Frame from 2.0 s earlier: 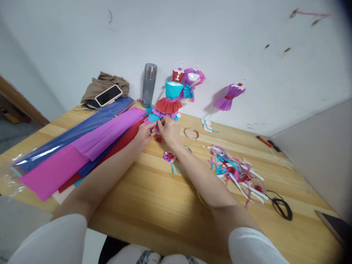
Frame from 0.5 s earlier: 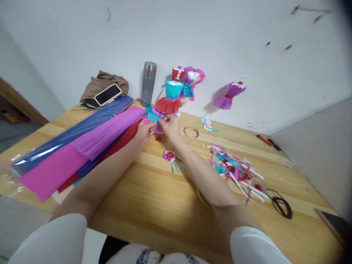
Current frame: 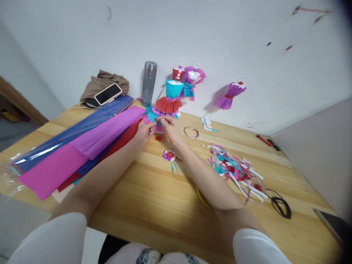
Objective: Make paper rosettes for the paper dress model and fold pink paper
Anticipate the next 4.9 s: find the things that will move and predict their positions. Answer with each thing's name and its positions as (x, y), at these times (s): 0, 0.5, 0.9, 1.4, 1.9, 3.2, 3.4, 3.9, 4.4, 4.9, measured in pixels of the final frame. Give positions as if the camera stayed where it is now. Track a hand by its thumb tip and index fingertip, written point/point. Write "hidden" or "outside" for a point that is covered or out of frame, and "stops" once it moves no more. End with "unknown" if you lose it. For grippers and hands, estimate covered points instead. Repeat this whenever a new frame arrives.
left hand: (158, 122)/(152, 122) (158, 123)/(151, 122) (159, 123)/(152, 122) (157, 119)/(151, 121) (159, 119)/(153, 122) (157, 115)/(152, 122) (156, 115)/(153, 122) (157, 117)/(153, 122) (159, 120)/(155, 122) (159, 123)/(154, 123)

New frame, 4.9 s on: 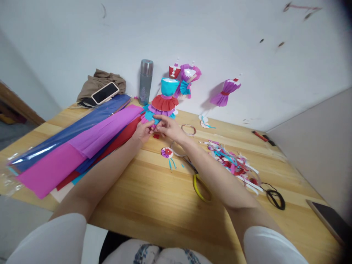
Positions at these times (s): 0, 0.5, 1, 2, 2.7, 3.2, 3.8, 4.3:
paper rosette with blue ribbons: (167, 153) (167, 153) (167, 153) (167, 154) (158, 135) (156, 128) (155, 127) (155, 124)
left hand: (157, 121)/(152, 122) (156, 121)/(152, 122) (158, 121)/(150, 124) (143, 116)/(149, 120) (147, 113)/(153, 118) (149, 114)/(155, 116) (151, 117)/(154, 116) (155, 120)/(155, 118)
right hand: (157, 129)/(151, 118) (160, 130)/(153, 121) (168, 142)/(165, 146) (169, 150)/(166, 152) (161, 132)/(161, 131) (160, 124)/(159, 124) (157, 122)/(156, 123) (157, 119)/(157, 120)

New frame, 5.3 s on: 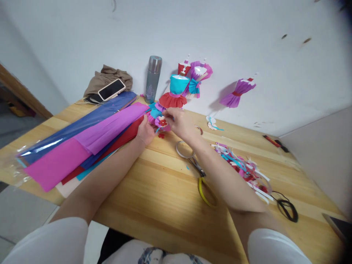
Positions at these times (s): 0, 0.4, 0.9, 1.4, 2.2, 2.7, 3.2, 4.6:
paper rosette with blue ribbons: (161, 122) (159, 119) (157, 119) (158, 114) (158, 115) stops

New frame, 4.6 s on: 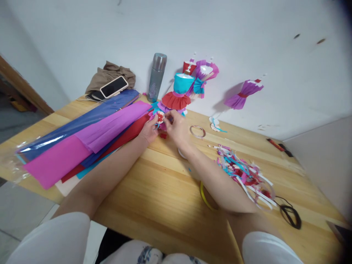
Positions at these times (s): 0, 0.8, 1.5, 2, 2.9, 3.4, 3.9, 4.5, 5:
paper rosette with blue ribbons: (160, 117) (162, 119) (158, 124) (161, 121) (162, 118) (162, 119) (158, 123) (162, 118) (162, 118)
right hand: (165, 119)/(163, 119) (167, 120)/(162, 117) (166, 126)/(159, 126) (168, 119)/(163, 119) (169, 116)/(164, 116) (167, 116)/(163, 116) (164, 124)/(159, 127) (168, 117)/(164, 117) (166, 116)/(163, 117)

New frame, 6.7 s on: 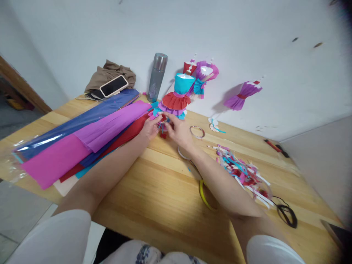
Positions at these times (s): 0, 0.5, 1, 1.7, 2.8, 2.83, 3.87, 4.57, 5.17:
left hand: (164, 115)/(162, 114) (163, 116)/(160, 115) (164, 115)/(161, 114) (163, 114)/(161, 114) (162, 115)/(161, 114) (162, 114)/(161, 114) (159, 112)/(160, 113) (161, 114)/(161, 114) (149, 112)/(159, 113)
right hand: (166, 123)/(161, 113) (166, 126)/(161, 115) (167, 127)/(163, 116) (167, 128)/(163, 116) (166, 130)/(163, 115) (165, 130)/(163, 116) (167, 132)/(163, 115) (167, 134)/(162, 118) (193, 132)/(186, 133)

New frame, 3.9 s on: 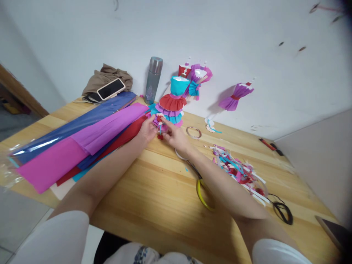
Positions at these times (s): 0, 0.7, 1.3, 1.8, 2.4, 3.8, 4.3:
tiered paper dress model: (172, 103) (172, 104) (172, 103) (172, 103) (172, 103) (172, 103) (185, 106)
paper rosette with blue ribbons: (159, 120) (159, 120) (159, 118) (159, 118) (159, 118) (160, 118) (169, 118)
left hand: (156, 114)/(157, 115) (158, 116)/(158, 116) (147, 114)/(156, 115) (148, 131)/(155, 132) (130, 134)/(126, 133) (130, 126)/(129, 128) (125, 122)/(121, 119)
right hand: (165, 134)/(160, 117) (164, 135)/(159, 120) (189, 133)/(183, 134) (202, 152)/(194, 149) (189, 163)/(181, 162) (162, 123)/(162, 120) (172, 126)/(174, 125)

